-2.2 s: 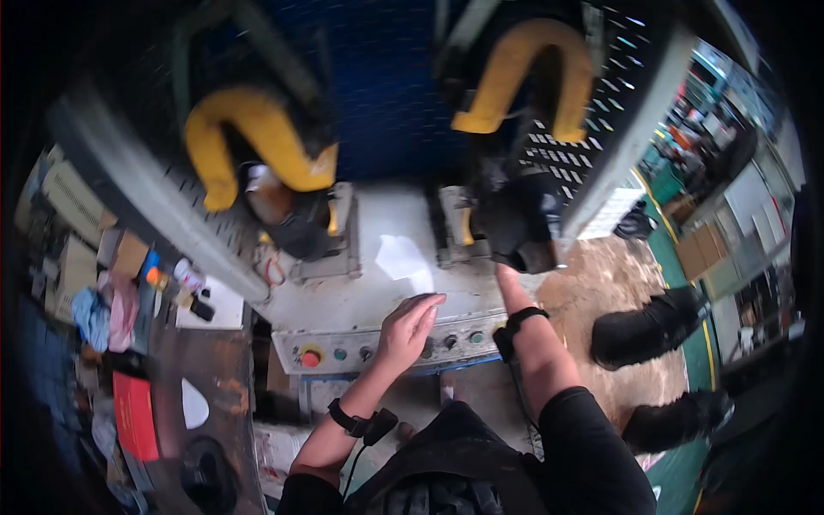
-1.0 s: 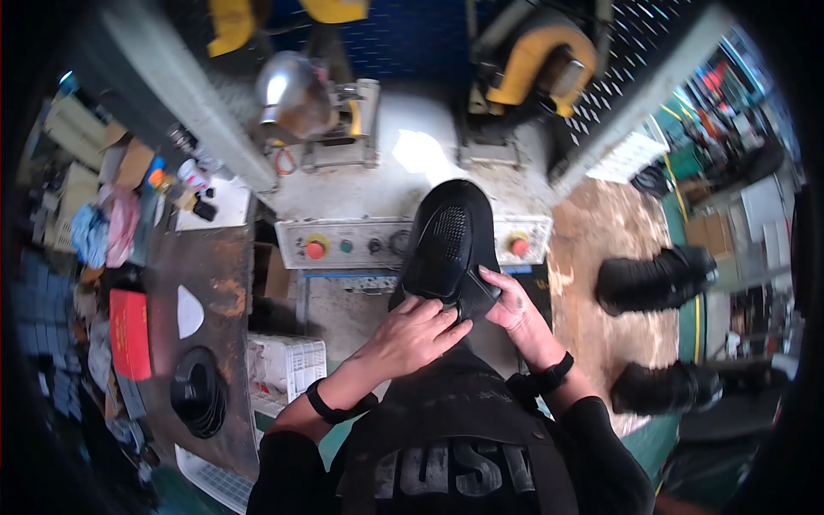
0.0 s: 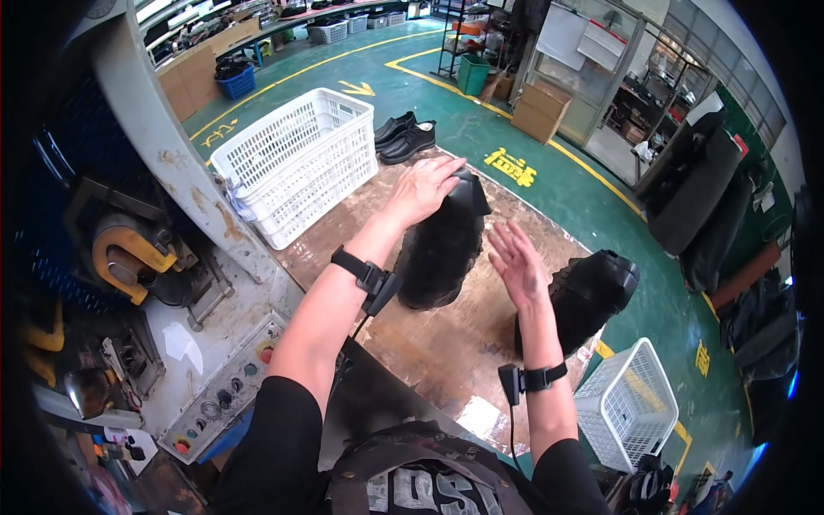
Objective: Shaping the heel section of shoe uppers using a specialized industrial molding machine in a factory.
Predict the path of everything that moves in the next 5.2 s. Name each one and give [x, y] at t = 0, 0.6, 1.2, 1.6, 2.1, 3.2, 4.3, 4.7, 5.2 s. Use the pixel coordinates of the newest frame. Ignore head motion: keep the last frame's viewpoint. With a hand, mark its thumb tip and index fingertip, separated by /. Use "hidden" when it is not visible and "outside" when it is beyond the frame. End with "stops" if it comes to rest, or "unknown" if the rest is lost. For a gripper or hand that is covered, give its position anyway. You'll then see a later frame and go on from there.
black shoe upper: [161, 283] [161, 283] [161, 283] [161, 283] [161, 283] [161, 283] [161, 283] [161, 283] [136, 268]
black shoe upper: outside outside outside outside [85, 430] [86, 404] [112, 341] [99, 368] [99, 368]
left hand: [457, 184]/[465, 161] [308, 425]/[307, 416] outside outside unknown
right hand: [520, 237]/[512, 220] [398, 343]/[392, 338] [228, 474]/[227, 473] [195, 512]/[177, 496] [75, 354]/[75, 352] [150, 360]/[154, 351] [147, 332]/[156, 329] [149, 350]/[159, 349] [311, 362]/[308, 365]

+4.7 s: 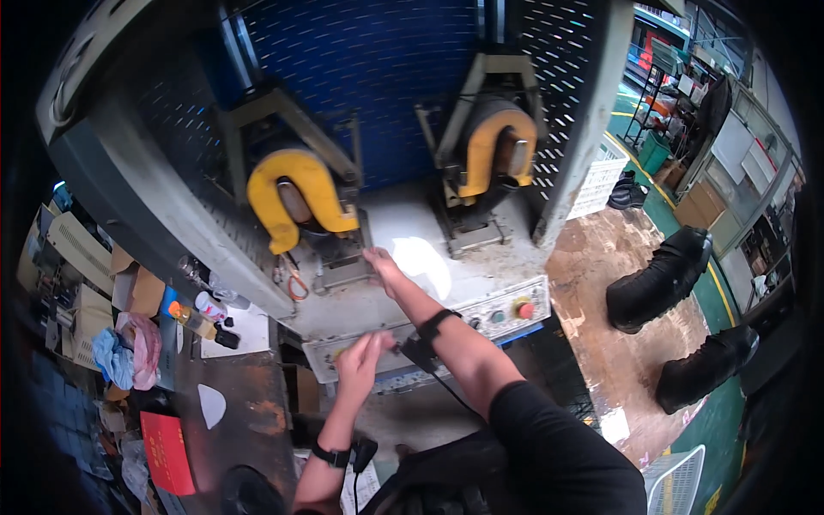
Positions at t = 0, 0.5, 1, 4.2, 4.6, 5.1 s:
black shoe upper: [497, 180] [493, 164] [581, 337] [740, 348] stops
black shoe upper: [250, 493] [250, 493] [250, 493] [572, 200] [595, 221] [546, 208]
left hand: [379, 341]/[388, 338] [506, 202]/[499, 198] [566, 355]/[573, 348] [507, 103]/[515, 114] [527, 137]/[527, 145] [549, 187]/[551, 171]
right hand: [364, 249]/[366, 255] [552, 333]/[542, 335] [605, 310]/[580, 315] [560, 149]/[554, 156] [576, 261]/[551, 262] [519, 249]/[501, 255]

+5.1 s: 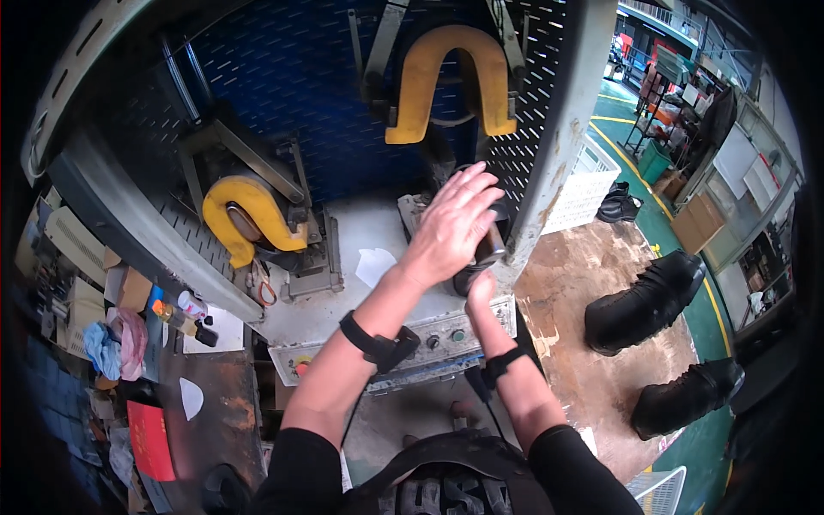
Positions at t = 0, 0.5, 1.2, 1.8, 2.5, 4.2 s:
black shoe upper: [268, 247] [268, 247] [261, 250] [384, 368] [673, 381] hidden
black shoe upper: [479, 238] [480, 211] [465, 187] [455, 198] stops
black shoe upper: [225, 492] [225, 492] [225, 492] [225, 492] hidden [226, 513]
left hand: [489, 213]/[494, 194] [409, 315]/[419, 306] [275, 269]/[261, 252] [362, 405]/[363, 400] [585, 438]/[598, 432] outside/[233, 509]
right hand: [479, 266]/[460, 272] [470, 216]/[459, 218] [459, 198]/[462, 198] [434, 328]/[405, 349] [663, 390]/[653, 373] [696, 339]/[704, 334]

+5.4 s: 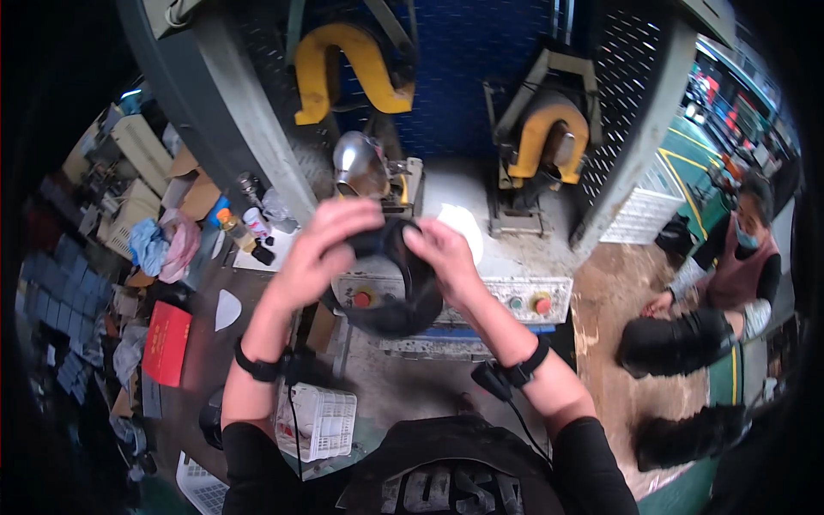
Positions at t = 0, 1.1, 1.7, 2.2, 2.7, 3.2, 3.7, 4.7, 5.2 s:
black shoe upper: [543, 174] [543, 174] [543, 174] [543, 174] [543, 174] [543, 174] [584, 338] [754, 425] [732, 413]
black shoe upper: [388, 277] [356, 198] [395, 181] [409, 151] [402, 180] [369, 178] stops
left hand: [353, 260]/[376, 223] [353, 162]/[369, 154] [317, 274]/[327, 271] [333, 309]/[343, 308] [360, 300]/[374, 304] [523, 169]/[512, 149] [573, 344]/[596, 336] [748, 418]/[760, 414] [652, 425]/[658, 423]
right hand: [406, 235]/[404, 227] [417, 227]/[406, 235] [409, 204]/[417, 210] [410, 193]/[419, 201] [422, 193]/[425, 199] [545, 330]/[535, 328] [612, 335]/[589, 335] unknown

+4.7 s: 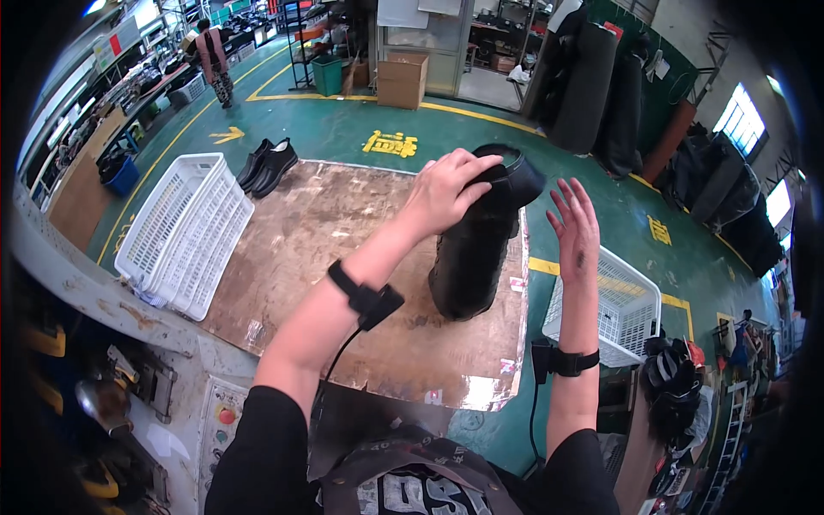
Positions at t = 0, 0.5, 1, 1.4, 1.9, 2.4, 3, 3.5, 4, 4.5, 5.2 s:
black shoe upper: [500, 187] [452, 218] stops
black shoe upper: [123, 493] [123, 493] [123, 493] [123, 493] [123, 493] [123, 493] [123, 493] [123, 493] [123, 493] [120, 491] [223, 483]
black shoe upper: outside outside outside outside outside [124, 452] [139, 429] [135, 393] [140, 336] [141, 312] [104, 395]
left hand: [480, 190]/[492, 163] [400, 336]/[405, 324] outside outside outside [96, 464]/[78, 430] [78, 395]/[78, 375] [100, 413]/[86, 393] [162, 477]/[153, 465] [125, 502]/[119, 501] outside
right hand: [574, 197]/[567, 178] [463, 172]/[475, 156] unknown

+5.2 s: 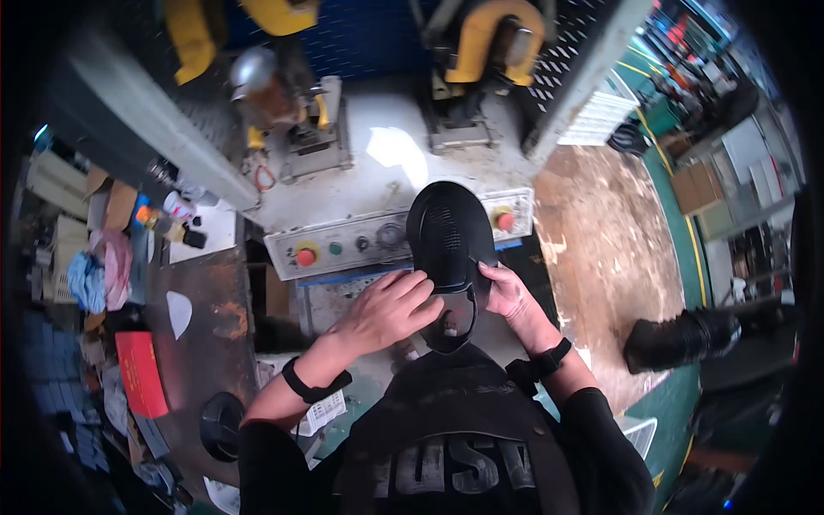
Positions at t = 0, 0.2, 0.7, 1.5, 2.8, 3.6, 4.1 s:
black shoe upper: [449, 257] [512, 259] [609, 270] stops
black shoe upper: [221, 426] [221, 426] [221, 426] [221, 426] [290, 159] [302, 134] [326, 94]
left hand: [418, 315]/[430, 307] [473, 347]/[486, 333] [578, 306]/[592, 297] [234, 455]/[227, 444] [233, 38]/[272, 52] [253, 110]/[273, 91] [254, 238]/[269, 232]
right hand: [482, 264]/[460, 255] [536, 280]/[517, 267] [619, 293]/[609, 284] [545, 274]/[537, 271] [301, 67]/[293, 75] [350, 145]/[345, 158] [339, 126]/[348, 122]

